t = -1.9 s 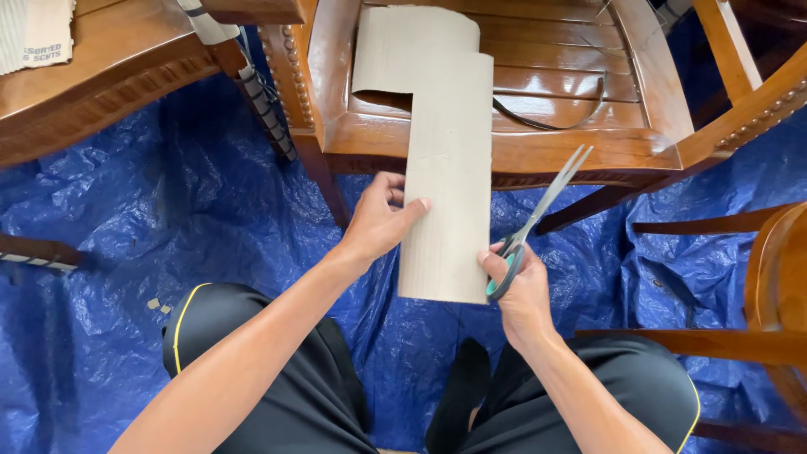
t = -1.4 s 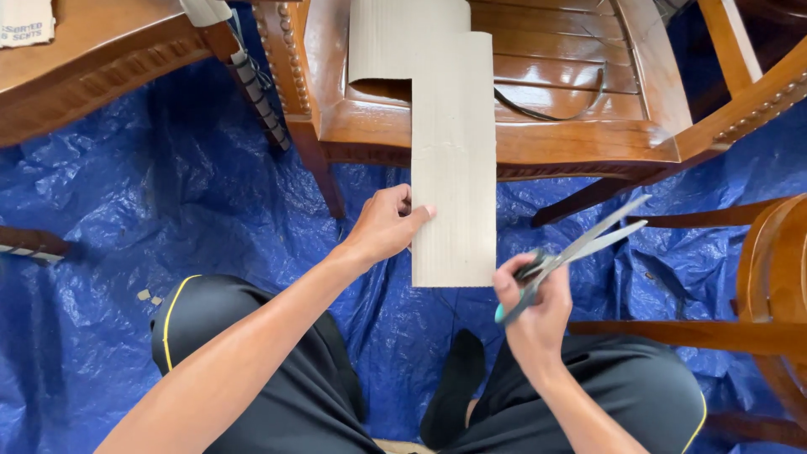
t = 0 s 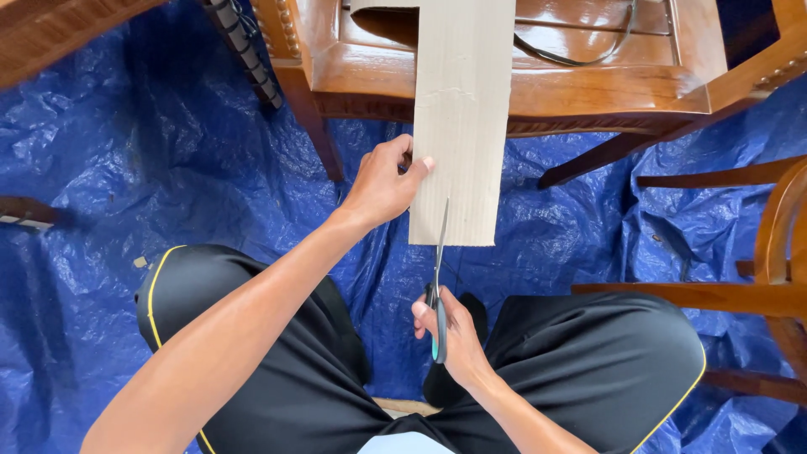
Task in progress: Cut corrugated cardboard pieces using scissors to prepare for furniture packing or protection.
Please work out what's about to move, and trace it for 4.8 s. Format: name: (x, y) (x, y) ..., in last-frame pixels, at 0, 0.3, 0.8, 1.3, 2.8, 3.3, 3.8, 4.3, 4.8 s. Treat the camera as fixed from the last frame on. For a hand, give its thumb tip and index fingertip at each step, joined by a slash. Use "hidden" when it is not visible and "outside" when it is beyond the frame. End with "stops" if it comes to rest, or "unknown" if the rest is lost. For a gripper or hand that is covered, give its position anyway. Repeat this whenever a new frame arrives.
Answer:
scissors with black and teal handles: (436, 280) (432, 281) (428, 283) (428, 283) (431, 281) (432, 275) (436, 270) (438, 267) (440, 262)
large notched corrugated cardboard sheet: (462, 107) (461, 112) (460, 116) (462, 116) (464, 121) (463, 123) (470, 127) (472, 131) (476, 136)
left hand: (430, 159)/(426, 160) (431, 162)/(426, 161) (428, 164)/(424, 167) (429, 165)/(426, 167) (429, 165)/(420, 173) (428, 167)/(418, 180) (431, 172)/(420, 184) (434, 178)/(423, 189) (436, 188)/(424, 200)
right hand: (416, 304)/(418, 311) (409, 307)/(414, 316) (406, 309)/(411, 319) (406, 310)/(411, 320) (409, 303)/(417, 319) (410, 298)/(417, 315) (413, 294)/(420, 311) (415, 291)/(421, 309) (418, 286)/(419, 304)

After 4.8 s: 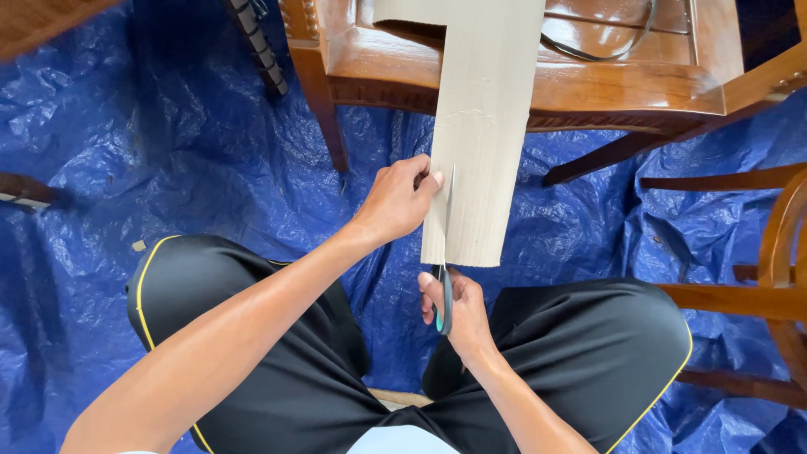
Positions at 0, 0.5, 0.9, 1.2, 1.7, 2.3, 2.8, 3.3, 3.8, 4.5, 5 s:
scissors with black and teal handles: (445, 250) (447, 245) (445, 244) (449, 242) (450, 239) (457, 349) (483, 261) (467, 208) (456, 207) (456, 208) (464, 200)
large notched corrugated cardboard sheet: (483, 117) (487, 121) (490, 123) (490, 122) (493, 122) (480, 118) (478, 107) (494, 86) (481, 74) stops
left hand: (441, 174)/(428, 186) (441, 181)/(430, 193) (443, 183)/(433, 192) (444, 183)/(435, 194) (447, 185)/(436, 197) (443, 174)/(435, 188) (438, 169)/(435, 173) (451, 181)/(448, 193) (448, 105)/(442, 118) (451, 105)/(439, 124) (459, 121)/(445, 134)
right hand: (423, 275)/(424, 292) (423, 271)/(423, 290) (419, 272)/(420, 286) (424, 272)/(423, 274) (424, 274)/(421, 269) (444, 380)/(450, 385) (485, 281)/(477, 312) (450, 230)/(440, 251) (437, 236)/(434, 243) (437, 232)/(437, 246) (443, 227)/(439, 227)

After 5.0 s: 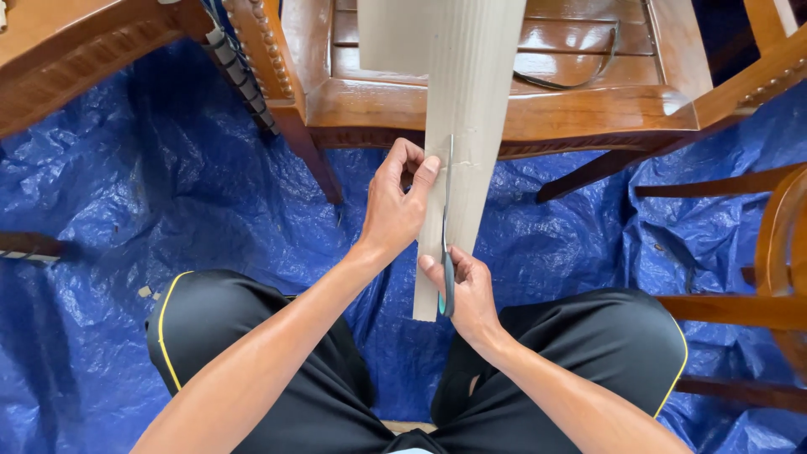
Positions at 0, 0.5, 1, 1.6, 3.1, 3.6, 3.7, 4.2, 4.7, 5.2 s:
scissors with black and teal handles: (445, 232) (443, 231) (440, 233) (440, 229) (446, 222) (439, 225) (444, 221) (446, 219) (449, 215) (458, 213)
large notched corrugated cardboard sheet: (459, 116) (452, 116) (439, 116) (443, 114) (438, 108) (432, 106) (441, 108) (440, 111) (443, 117) (450, 132)
left hand: (436, 159)/(423, 171) (432, 155)/(425, 166) (430, 150)/(425, 162) (432, 161)/(425, 174) (439, 163)/(431, 179) (427, 146)/(429, 160) (433, 154)/(429, 172) (436, 162)/(434, 179) (439, 162)/(443, 170) (448, 181)/(448, 190)
right hand: (425, 260)/(422, 259) (421, 258)/(420, 265) (421, 261)/(422, 267) (419, 257)/(421, 263) (423, 252)/(425, 256) (418, 255)/(424, 265) (420, 254)/(424, 260) (422, 250)/(427, 260) (423, 246)/(424, 248) (428, 242)/(425, 235)

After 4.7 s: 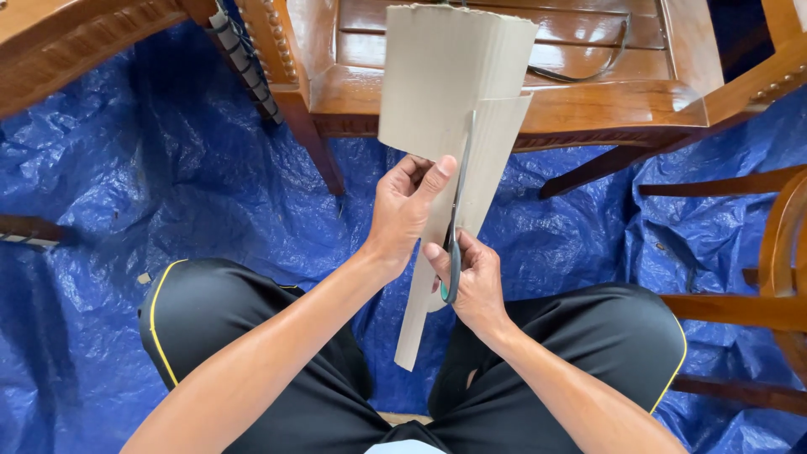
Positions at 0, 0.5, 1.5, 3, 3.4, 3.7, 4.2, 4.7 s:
scissors with black and teal handles: (455, 214) (465, 212) (465, 206) (442, 216) (468, 198) (474, 199) (469, 199) (522, 199)
large notched corrugated cardboard sheet: (451, 116) (458, 131) (455, 140) (418, 101) (449, 128) (457, 139) (453, 135) (424, 76)
left hand: (447, 162)/(450, 169) (456, 180)/(455, 189) (455, 192)/(454, 201) (422, 159)/(422, 144) (444, 189)/(444, 192) (454, 201)/(455, 197) (444, 193)/(446, 192) (414, 136)/(410, 125)
right hand: (429, 245)/(429, 247) (434, 241)/(430, 234) (438, 235)/(437, 234) (421, 255)/(419, 253) (441, 235)/(432, 233) (447, 231)/(440, 229) (444, 229)/(436, 221) (480, 247)/(485, 233)

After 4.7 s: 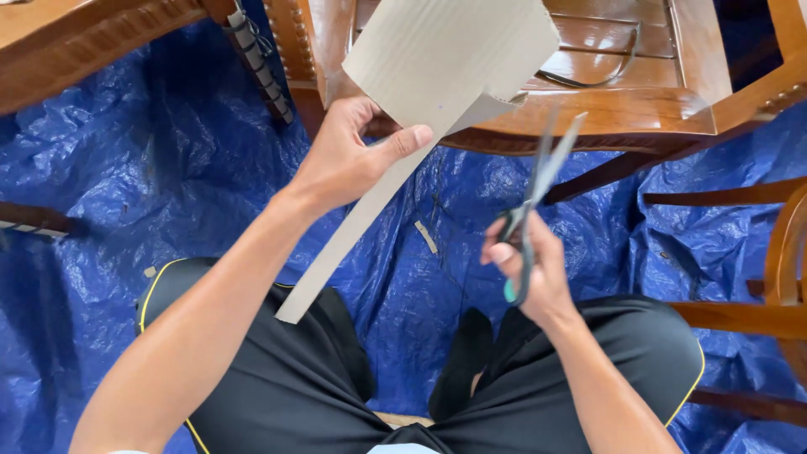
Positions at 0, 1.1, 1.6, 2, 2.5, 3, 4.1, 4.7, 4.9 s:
scissors with black and teal handles: (530, 204) (523, 240) (513, 250) (501, 257) (489, 251) (487, 248) (493, 238) (522, 245) (536, 251)
large notched corrugated cardboard sheet: (439, 78) (428, 109) (440, 128) (454, 156) (459, 173) (458, 170) (447, 136) (437, 115) (420, 97)
left hand: (426, 136)/(422, 126) (399, 163)/(409, 154) (419, 183)/(414, 136) (430, 196)/(427, 173) (438, 216)/(431, 201) (437, 215)/(427, 201) (429, 193)/(423, 178) (427, 167)/(415, 154) (420, 151)/(409, 144)
right hand: (486, 250)/(490, 237) (516, 282)/(524, 281) (514, 294)/(521, 292) (496, 302)/(503, 294) (472, 287)/(482, 275) (469, 279)/(484, 279) (477, 276)/(498, 265) (520, 291)/(532, 281) (529, 319)/(533, 299)

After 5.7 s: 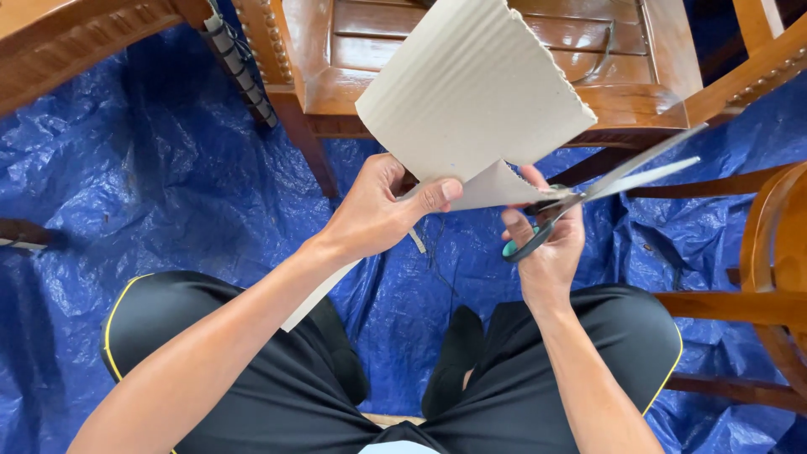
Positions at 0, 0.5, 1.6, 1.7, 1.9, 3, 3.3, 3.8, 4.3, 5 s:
scissors with black and teal handles: (577, 198) (563, 208) (566, 195) (583, 186) (609, 176) (608, 163) (574, 166) (557, 170) (549, 170) (529, 174)
large notched corrugated cardboard sheet: (467, 101) (464, 96) (377, 38) (369, 36) (388, 21) outside outside outside outside (309, 49)
small curved rectangular cardboard piece: (477, 192) (469, 210) (465, 214) (475, 207) (496, 196) (514, 202) (503, 220) (494, 224) (484, 225) (477, 226)
left hand: (456, 186)/(458, 181) (456, 183)/(451, 188) (392, 121)/(406, 114) (390, 114)/(402, 108) (400, 98)/(396, 71) (403, 39)/(390, 22) (406, 29)/(396, 8) (409, 29)/(404, 2) (409, 56)/(405, 34) (287, 135)/(297, 98)
right hand: (510, 211)/(541, 192) (492, 227)/(505, 210) (501, 219)/(508, 207) (512, 209)/(521, 197) (539, 192)/(546, 187) (547, 188)/(556, 179) (527, 202)/(541, 199) (517, 205)/(527, 201) (506, 210)/(519, 204) (495, 209)/(509, 207)

